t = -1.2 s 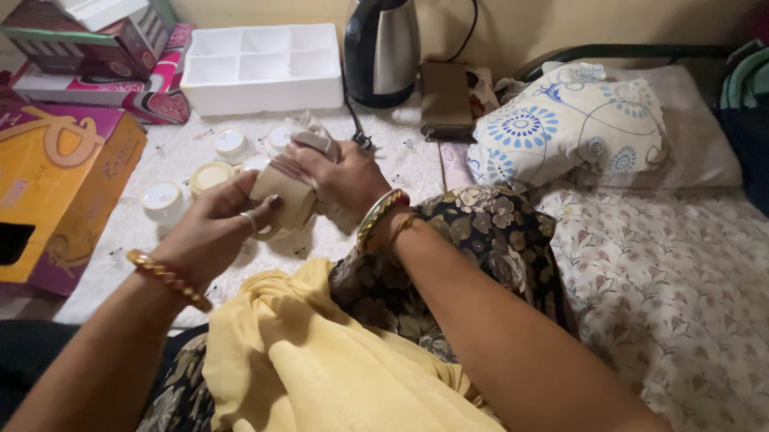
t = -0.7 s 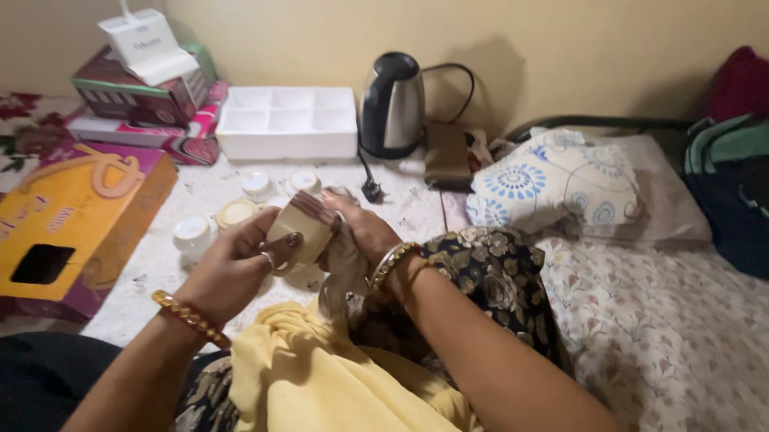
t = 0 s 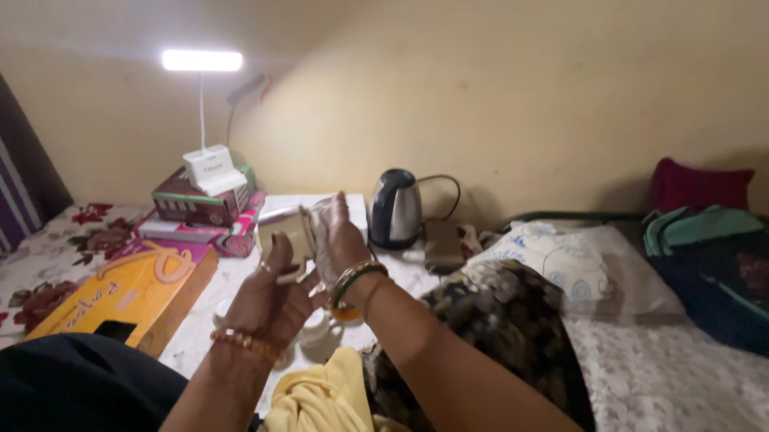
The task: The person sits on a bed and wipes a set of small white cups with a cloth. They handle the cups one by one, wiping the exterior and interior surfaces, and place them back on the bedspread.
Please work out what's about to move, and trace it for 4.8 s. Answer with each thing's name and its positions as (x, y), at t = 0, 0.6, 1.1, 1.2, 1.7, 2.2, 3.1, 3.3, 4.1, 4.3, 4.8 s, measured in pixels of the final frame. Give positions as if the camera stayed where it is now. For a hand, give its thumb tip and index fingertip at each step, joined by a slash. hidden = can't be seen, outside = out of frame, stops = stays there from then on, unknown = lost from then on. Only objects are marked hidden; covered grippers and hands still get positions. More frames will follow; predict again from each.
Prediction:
beige cup with brown stripes: (286, 236) (242, 140) (266, 215) (271, 214) (309, 232) (274, 220) (290, 228) (298, 227) (274, 233) (267, 218) (277, 215)
off-white wiping cloth: (320, 234) (297, 155) (305, 230) (306, 231) (320, 257) (323, 227) (318, 219) (321, 194) (272, 270) (273, 260) (279, 247)
left hand: (277, 237)/(307, 232) (238, 126)/(279, 120) (261, 211)/(291, 214) (263, 214)/(289, 217) (307, 232)/(320, 235) (267, 213)/(280, 215) (274, 215)/(289, 217) (272, 211)/(297, 215) (266, 224)/(276, 226) (264, 208)/(276, 212) (275, 201)/(283, 205)
right hand: (345, 195)/(317, 218) (328, 232)/(317, 233) (335, 285)/(329, 291) (336, 289)/(332, 296) (312, 227)/(324, 211) (327, 208)/(338, 209) (307, 201)/(314, 202) (304, 186)/(321, 189) (277, 213)/(274, 239) (248, 215)/(263, 220) (280, 197)/(282, 217)

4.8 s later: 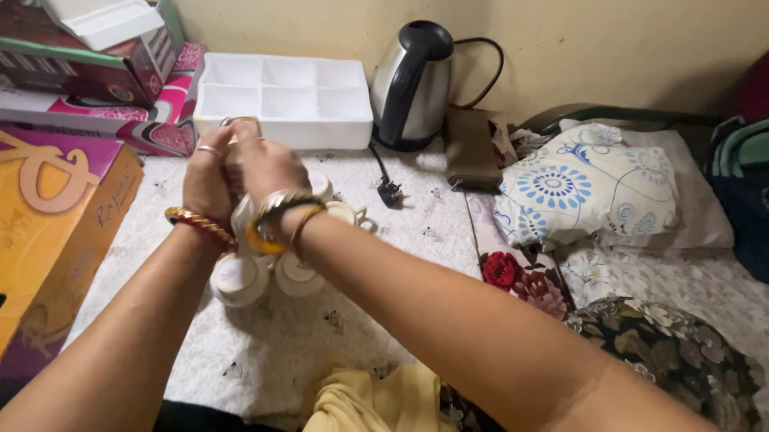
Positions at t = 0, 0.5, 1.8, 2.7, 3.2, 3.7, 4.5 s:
beige cup with brown stripes: (231, 154) (250, 164) (250, 167) (207, 154) (166, 135) (162, 138) (210, 150)
off-white wiping cloth: (244, 216) (268, 229) hidden (228, 169) (204, 202) (197, 166) (288, 241)
left hand: (222, 126)/(240, 132) (237, 140)/(256, 150) (229, 133)/(247, 151) (202, 128)/(232, 139) (131, 104)/(160, 96) (127, 97)/(159, 104) (234, 160)/(193, 133)
right hand: (233, 122)/(240, 156) (259, 141)/(258, 161) (244, 158)/(248, 173) (195, 168)/(214, 146) (160, 103)/(155, 125) (181, 173)/(176, 137) (292, 200)/(291, 194)

